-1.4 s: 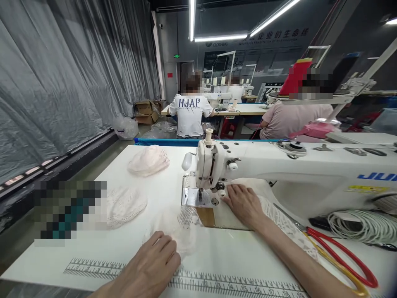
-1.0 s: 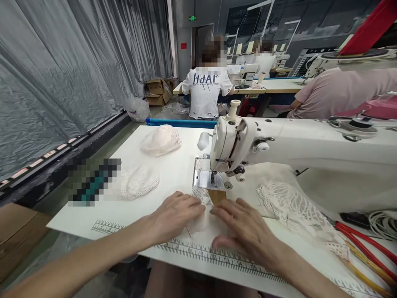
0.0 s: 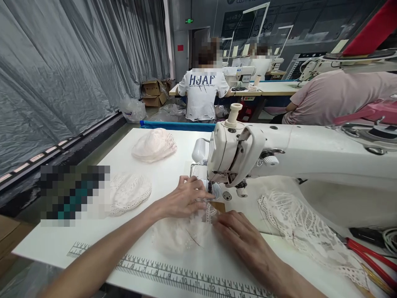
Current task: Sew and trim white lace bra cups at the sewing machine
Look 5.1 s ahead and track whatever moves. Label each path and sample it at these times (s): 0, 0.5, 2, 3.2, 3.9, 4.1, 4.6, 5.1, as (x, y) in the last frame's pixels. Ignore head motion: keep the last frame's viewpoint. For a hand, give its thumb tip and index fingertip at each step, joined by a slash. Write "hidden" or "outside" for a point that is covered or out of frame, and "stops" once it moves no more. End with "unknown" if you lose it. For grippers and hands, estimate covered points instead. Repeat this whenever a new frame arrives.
white lace bra cup: (185, 231) (186, 232) (189, 232) (190, 195) (182, 179) (184, 179) (185, 179) (183, 175)
left hand: (207, 204)/(218, 199) (210, 206)/(218, 204) (203, 195)/(208, 193) unknown
right hand: (227, 235)/(213, 230) (227, 230)/(214, 231) (224, 215)/(214, 216) (212, 221)/(210, 207) (211, 226)/(209, 205) (213, 229)/(210, 209) (214, 228)/(211, 209) (213, 222)/(209, 205)

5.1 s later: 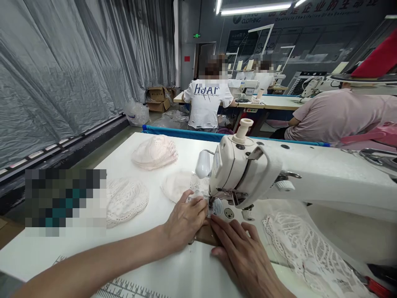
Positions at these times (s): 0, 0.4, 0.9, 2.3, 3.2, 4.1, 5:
white lace bra cup: (183, 187) (184, 186) (164, 262) outside outside hidden (237, 289)
left hand: (209, 215)/(210, 213) (183, 201)/(187, 195) (159, 268)/(164, 260) outside outside unknown
right hand: (214, 244)/(210, 223) (215, 244)/(209, 226) (169, 256)/(176, 261) outside unknown

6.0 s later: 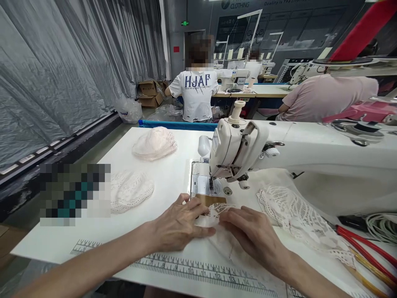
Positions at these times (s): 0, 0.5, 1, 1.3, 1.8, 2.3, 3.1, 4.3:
white lace bra cup: (228, 240) (235, 241) (235, 241) (220, 232) (226, 202) (225, 195) (226, 188) (227, 188)
left hand: (196, 226)/(217, 230) (194, 223)/(217, 230) (196, 226)/(216, 231) (200, 226)/(219, 231) (206, 203)/(214, 198) (207, 198)/(216, 190) (207, 190)/(211, 194) (207, 192)/(212, 194)
right hand: (227, 216)/(221, 220) (216, 199)/(216, 206) (217, 197)/(217, 203) (220, 221)/(217, 221) (218, 193)/(219, 186) (224, 186)/(221, 190) (221, 211)/(215, 206) (218, 221)/(213, 204)

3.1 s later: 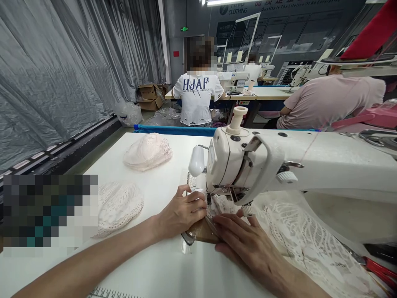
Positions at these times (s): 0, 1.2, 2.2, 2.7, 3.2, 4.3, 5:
white lace bra cup: (226, 207) (226, 208) (227, 207) (232, 204) (235, 273) hidden outside
left hand: (203, 209)/(208, 214) (203, 211)/(210, 215) (202, 208)/(207, 214) (192, 200)/(206, 199) (222, 291)/(217, 267) unknown
right hand: (219, 238)/(213, 229) (215, 253)/(210, 229) (212, 255)/(211, 227) (215, 231)/(216, 207) (272, 272)/(262, 278) unknown

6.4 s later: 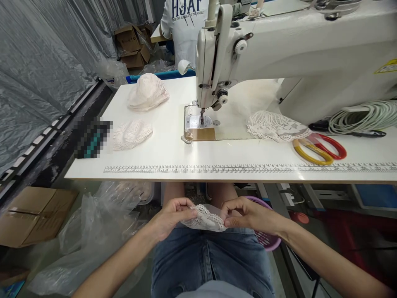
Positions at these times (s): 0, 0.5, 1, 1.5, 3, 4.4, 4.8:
white lace bra cup: (204, 219) (208, 219) (204, 213) (196, 211) (206, 218) (185, 134) (190, 132)
left hand: (201, 212)/(196, 213) (211, 215)/(207, 217) (201, 206)/(203, 211) (202, 227)/(209, 228) (205, 212)/(202, 212) (192, 109)/(194, 116) (200, 126)/(201, 128)
right hand: (224, 224)/(222, 227) (207, 216)/(213, 222) (210, 208)/(210, 214) (221, 211)/(216, 217) (218, 228)/(220, 225) (206, 131)/(200, 133) (208, 130)/(202, 133)

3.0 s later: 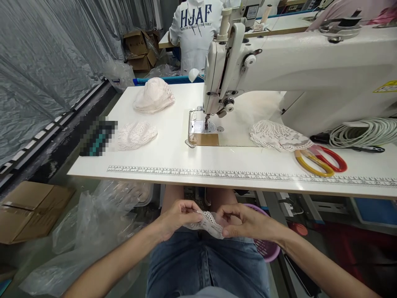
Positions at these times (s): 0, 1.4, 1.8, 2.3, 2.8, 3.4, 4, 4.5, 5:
white lace bra cup: (207, 223) (189, 138) (194, 136) (192, 131) (182, 125) (183, 124) (183, 122) (185, 135) (187, 153)
left hand: (206, 217)/(202, 217) (197, 114)/(198, 121) (204, 131)/(204, 133) (205, 132)/(202, 128) (205, 132)/(208, 136) (206, 132)/(205, 136) (204, 131)/(204, 136) (195, 124)/(196, 119) (191, 144)/(188, 147)
right hand: (219, 234)/(220, 231) (210, 136)/(204, 138) (212, 135)/(206, 138) (211, 136)/(205, 135) (212, 136)/(206, 137) (213, 135)/(210, 138) (211, 137)/(207, 135) (210, 133)/(208, 132) (192, 157)/(191, 151)

